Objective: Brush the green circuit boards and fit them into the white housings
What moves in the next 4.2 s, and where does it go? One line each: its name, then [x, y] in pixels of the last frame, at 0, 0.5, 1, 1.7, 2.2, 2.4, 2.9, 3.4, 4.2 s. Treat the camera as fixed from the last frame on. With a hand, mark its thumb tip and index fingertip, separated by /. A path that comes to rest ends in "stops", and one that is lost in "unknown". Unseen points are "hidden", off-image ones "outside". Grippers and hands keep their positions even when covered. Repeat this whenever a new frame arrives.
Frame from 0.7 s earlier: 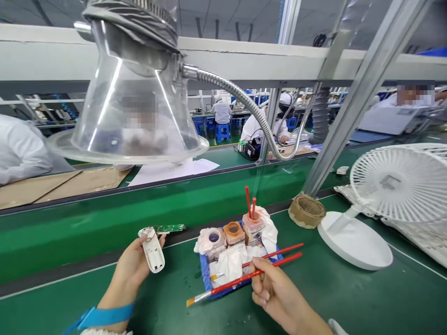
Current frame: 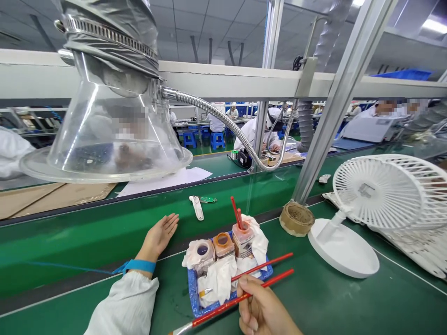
red-handled brush: [234, 301] [237, 296] [251, 275] [228, 246] [227, 304] [243, 316] [228, 291] [164, 250] [324, 317]
left hand: [168, 218]/[173, 215] [135, 258]/[140, 258] [138, 267]/[140, 261] [135, 264]/[141, 265] [135, 264]/[144, 266] [135, 265]/[145, 266] [135, 265]/[145, 263] [137, 265]/[147, 262] [143, 269]/[147, 259]
right hand: [241, 276]/[239, 293] [248, 273]/[246, 287] [267, 263]/[264, 274] [201, 251]/[208, 267] [206, 292]/[210, 304] [215, 289]/[214, 304] [198, 282]/[212, 291] [157, 269]/[176, 264] [300, 300]/[294, 304]

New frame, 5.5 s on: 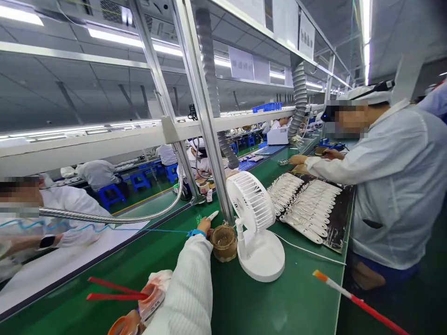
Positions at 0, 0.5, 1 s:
white housing with green circuit board: [212, 217] [190, 218] outside
left hand: [217, 212]/[215, 212] [193, 210]/[188, 208] [171, 328]/[162, 287]

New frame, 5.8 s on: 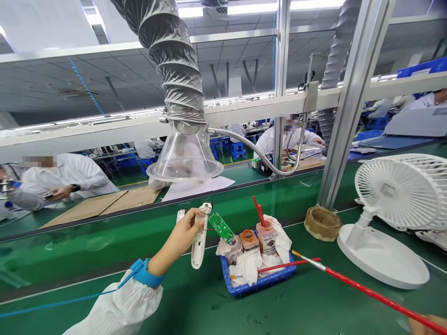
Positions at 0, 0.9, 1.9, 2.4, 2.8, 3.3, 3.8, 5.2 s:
red-handled brush: hidden hidden hidden hidden hidden [259, 259] [253, 261] [274, 267]
white housing with green circuit board: [200, 236] [205, 266] [201, 280] [197, 282] [191, 285] [152, 332] [163, 334] [215, 280]
left hand: [206, 220]/[204, 217] [218, 234]/[219, 228] [218, 244]/[218, 236] [214, 250]/[214, 236] [204, 251]/[205, 245] [167, 287]/[167, 288] [178, 287]/[180, 290] [215, 286]/[227, 264]

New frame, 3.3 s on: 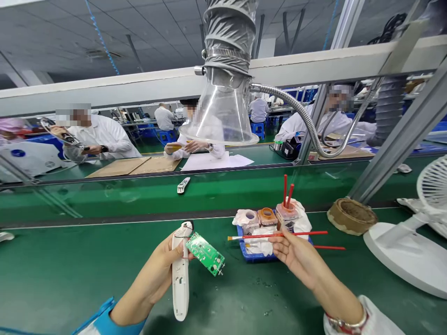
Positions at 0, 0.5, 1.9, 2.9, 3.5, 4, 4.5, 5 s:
red-handled brush: [278, 235] [271, 236] [294, 245] stops
white housing with green circuit board: [181, 271] [189, 274] [233, 243] [238, 267] [240, 268] [240, 266] stops
left hand: [193, 240]/[192, 241] [203, 243]/[203, 245] [233, 248]/[245, 233] [239, 247]/[245, 232] [243, 246]/[239, 225] [242, 244]/[237, 224] [242, 243]/[239, 226] [240, 241]/[233, 220]
right hand: [279, 228]/[277, 234] [280, 234]/[271, 241] [242, 251]/[241, 233] [244, 260]/[237, 233] [246, 258]/[240, 236] [245, 257]/[241, 231] [241, 256]/[241, 233] [239, 256]/[243, 226]

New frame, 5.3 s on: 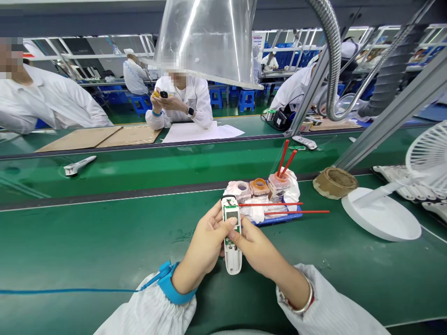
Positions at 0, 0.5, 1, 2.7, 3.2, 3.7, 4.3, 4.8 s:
red-handled brush: [285, 213] [285, 213] [285, 213] [273, 205] [280, 209] [288, 214] [266, 170] [273, 183]
white housing with green circuit board: [232, 235] [235, 255] [234, 253] [193, 160] stops
white housing with green circuit board: [305, 142] [305, 142] [305, 142] [305, 142] [305, 123] [262, 162] [167, 248] [165, 263]
left hand: [237, 218]/[233, 198] [244, 224]/[241, 205] [245, 217]/[241, 194] unknown
right hand: [227, 228]/[222, 216] [227, 245]/[225, 224] [235, 243]/[227, 219] [280, 199]/[274, 207] unknown

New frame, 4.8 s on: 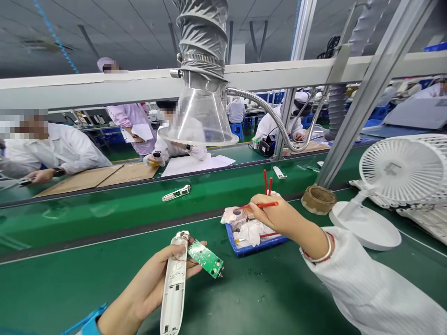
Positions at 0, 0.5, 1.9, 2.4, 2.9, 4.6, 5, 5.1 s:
red-handled brush: [258, 206] [319, 237] hidden [265, 264] [290, 231] hidden [342, 204] [335, 206]
white housing with green circuit board: [175, 284] [184, 272] [185, 268] [184, 265] [203, 227] hidden [232, 174] [232, 174]
white housing with green circuit board: hidden [285, 172] [285, 172] [285, 172] [285, 172] [267, 169] [236, 179] [229, 193]
left hand: [190, 245]/[192, 239] [198, 235]/[201, 233] [201, 231]/[204, 230] [199, 229]/[202, 229] [205, 204]/[210, 204] [267, 170]/[266, 171] [231, 176]/[229, 173] [226, 188]/[224, 185]
right hand: [253, 203]/[256, 213] [294, 232]/[287, 241] unknown

